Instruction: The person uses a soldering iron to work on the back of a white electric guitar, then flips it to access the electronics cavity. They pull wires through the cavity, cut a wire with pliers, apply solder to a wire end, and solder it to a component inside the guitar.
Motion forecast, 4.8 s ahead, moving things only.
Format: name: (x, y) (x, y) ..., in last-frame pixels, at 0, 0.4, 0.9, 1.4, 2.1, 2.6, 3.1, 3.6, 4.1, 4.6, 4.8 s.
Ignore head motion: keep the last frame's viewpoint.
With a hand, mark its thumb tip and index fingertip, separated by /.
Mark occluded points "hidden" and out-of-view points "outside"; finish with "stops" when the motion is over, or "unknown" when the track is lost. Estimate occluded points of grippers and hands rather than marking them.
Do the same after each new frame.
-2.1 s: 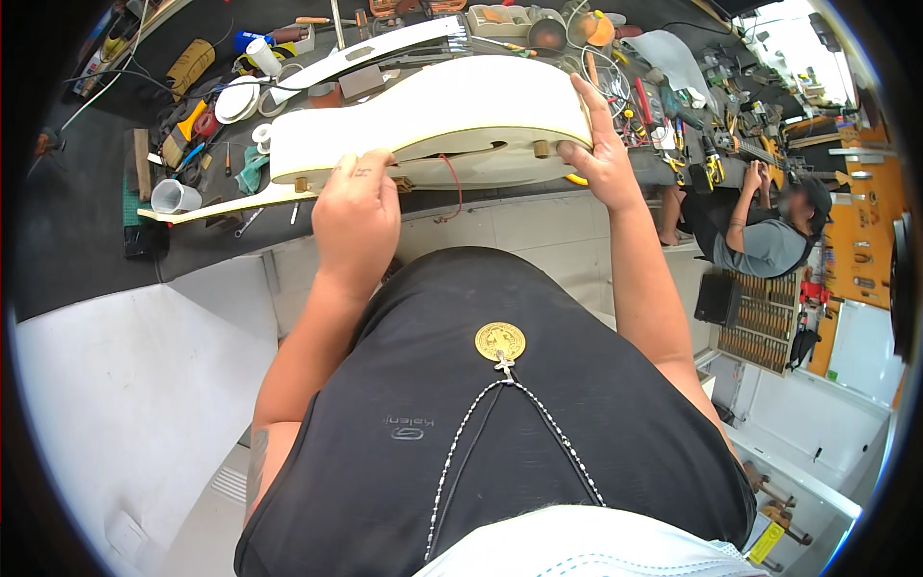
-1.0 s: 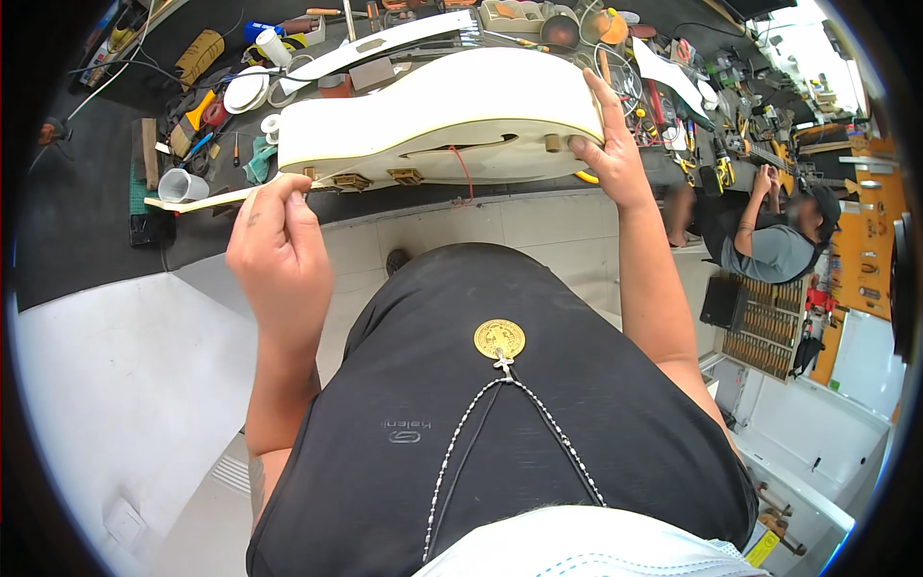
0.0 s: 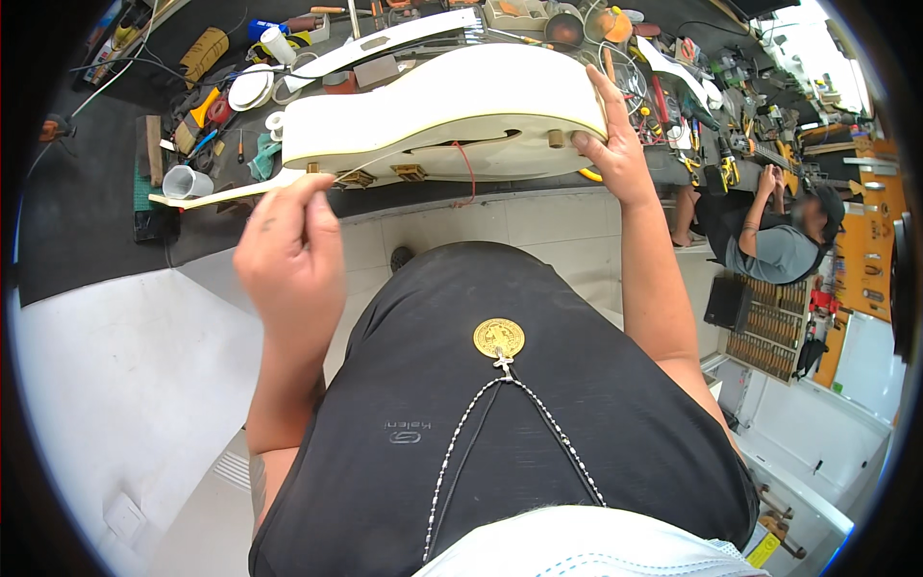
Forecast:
long thin metal guide wire: (368, 162) (398, 170) (391, 184) (340, 200) (402, 195) (378, 175) (419, 164) (436, 157) (454, 150) (471, 144) (462, 144)
left hand: (313, 192)/(320, 177) (358, 211)/(359, 200) (355, 219)/(361, 206) (283, 246)/(295, 229) (336, 239)/(342, 227) (342, 213)/(344, 206) (415, 170)/(415, 173) (449, 161)/(450, 157) (440, 169)/(431, 178) (446, 166)/(443, 164) (453, 165)/(453, 162)

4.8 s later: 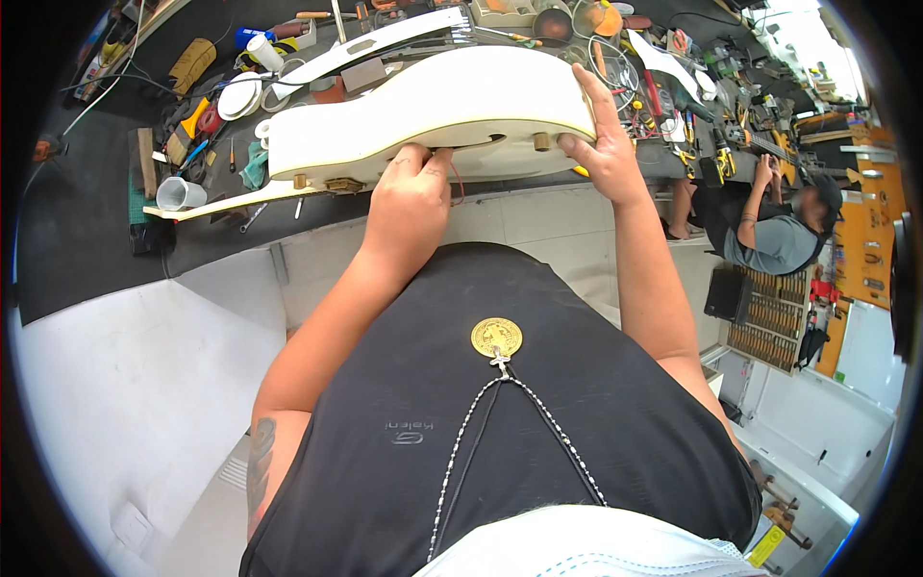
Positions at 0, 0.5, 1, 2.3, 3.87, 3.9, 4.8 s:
long thin metal guide wire: (448, 147) (425, 149) hidden (426, 151) (408, 143) (411, 142) (384, 174)
left hand: (440, 169)/(440, 166) (421, 162)/(413, 167) (441, 165)/(438, 160) (410, 168)/(411, 157) (370, 154)/(372, 132) (373, 157)/(377, 134) (355, 205)/(356, 186)

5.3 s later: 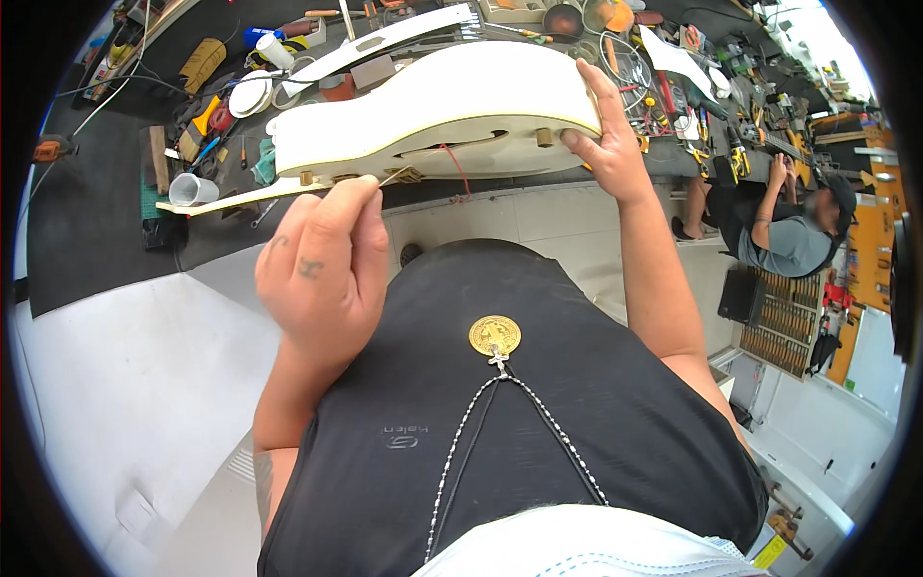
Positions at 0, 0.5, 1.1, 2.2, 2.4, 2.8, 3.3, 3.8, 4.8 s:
long thin metal guide wire: (401, 170) (377, 173) (307, 175) (393, 161) (449, 145) (485, 138) (444, 150) (382, 200) (436, 143)
left hand: (374, 198)/(369, 182) (341, 200)/(335, 182) (265, 212)/(250, 192) (361, 188)/(359, 174) (415, 169)/(418, 155) (456, 167)/(460, 158) (412, 174)/(413, 162) (343, 228)/(344, 223) (421, 153)/(418, 146)

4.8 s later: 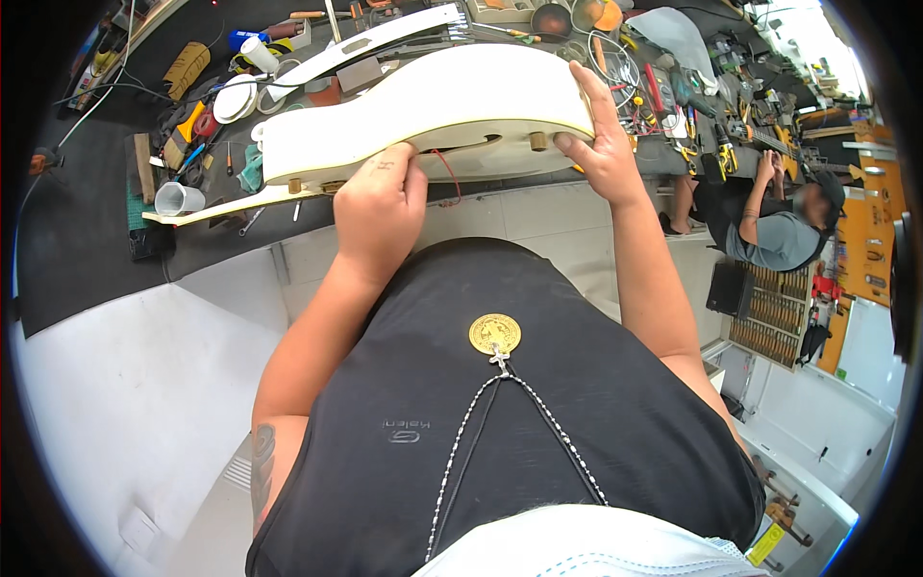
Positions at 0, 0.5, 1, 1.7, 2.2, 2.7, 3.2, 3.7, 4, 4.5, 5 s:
long thin metal guide wire: (428, 150) (427, 149) (420, 153) hidden hidden (424, 155) (338, 167) (216, 204) (177, 229) (170, 243) (178, 251)
left hand: (413, 161)/(410, 154) (408, 153)/(406, 146) (407, 163)/(407, 160) (427, 165)/(418, 170) (452, 161)/(439, 166) (402, 163)/(405, 156) (292, 170)/(297, 160) (148, 250)/(147, 234) (107, 290)/(102, 270) (64, 354)/(59, 336) (58, 391)/(54, 374)

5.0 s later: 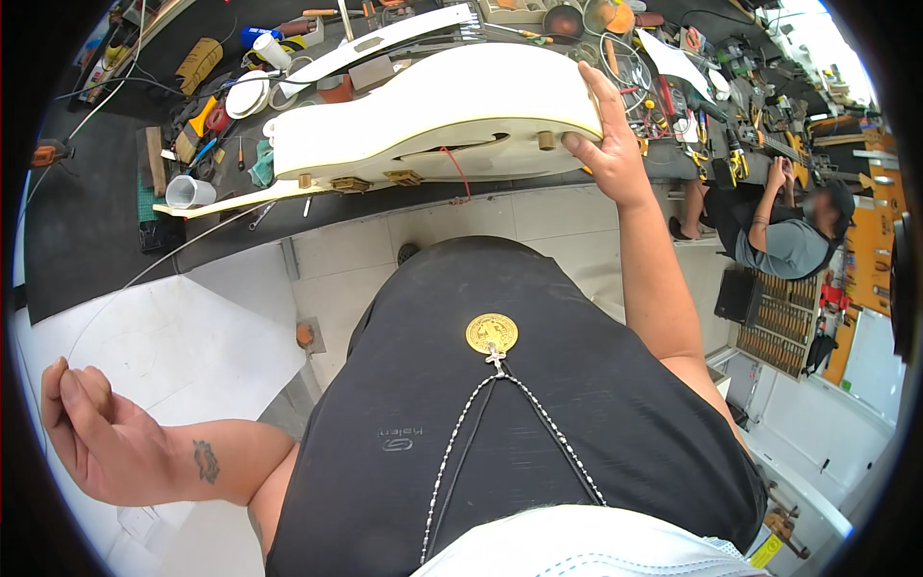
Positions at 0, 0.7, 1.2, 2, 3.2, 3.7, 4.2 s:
white hollow-body electric guitar: (440, 114) (442, 116) (433, 126) (421, 128) (441, 113) stops
long thin metal guide wire: (187, 244) (280, 292) hidden hidden hidden hidden hidden
left hand: (63, 377)/(60, 361) (118, 497)/(102, 484) (167, 507)/(161, 496) (201, 354)/(207, 357) (276, 91)/(265, 82) (424, 243)/(442, 219) (507, 292)/(509, 290)
right hand: (560, 138)/(580, 68) (561, 133)/(580, 64) (559, 127)/(578, 60) (561, 134)/(591, 53) (545, 355)/(550, 358) (511, 379)/(508, 386) (455, 401)/(485, 394)

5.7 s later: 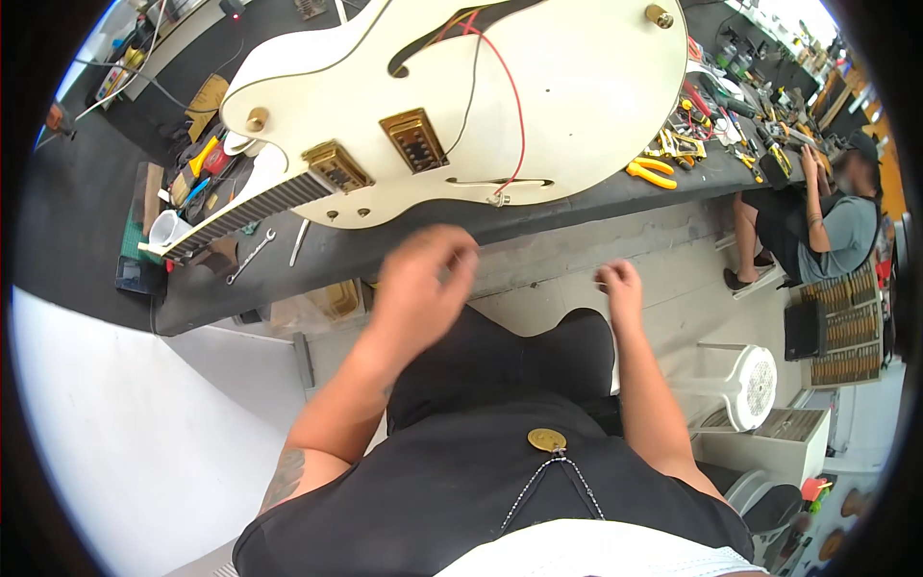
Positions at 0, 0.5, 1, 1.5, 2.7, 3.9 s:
gray electrical wire: (470, 98) (470, 109) (433, 117) (498, 116) (439, 41) (460, 44)
yellow-handled cutting pliers: (648, 170) (648, 170) (648, 170) (648, 170) (706, 198) (534, 176)
left hand: (470, 258)/(470, 248) (453, 166)/(445, 150) (444, 168)/(454, 175) (470, 217)/(470, 183) (485, 102)/(485, 97) (476, 116)/(484, 110)
right hand: (601, 273)/(601, 273) (512, 331)/(511, 326) (526, 291)/(532, 274) (505, 234)/(512, 228) (702, 194)/(698, 177) (520, 219)/(548, 194)

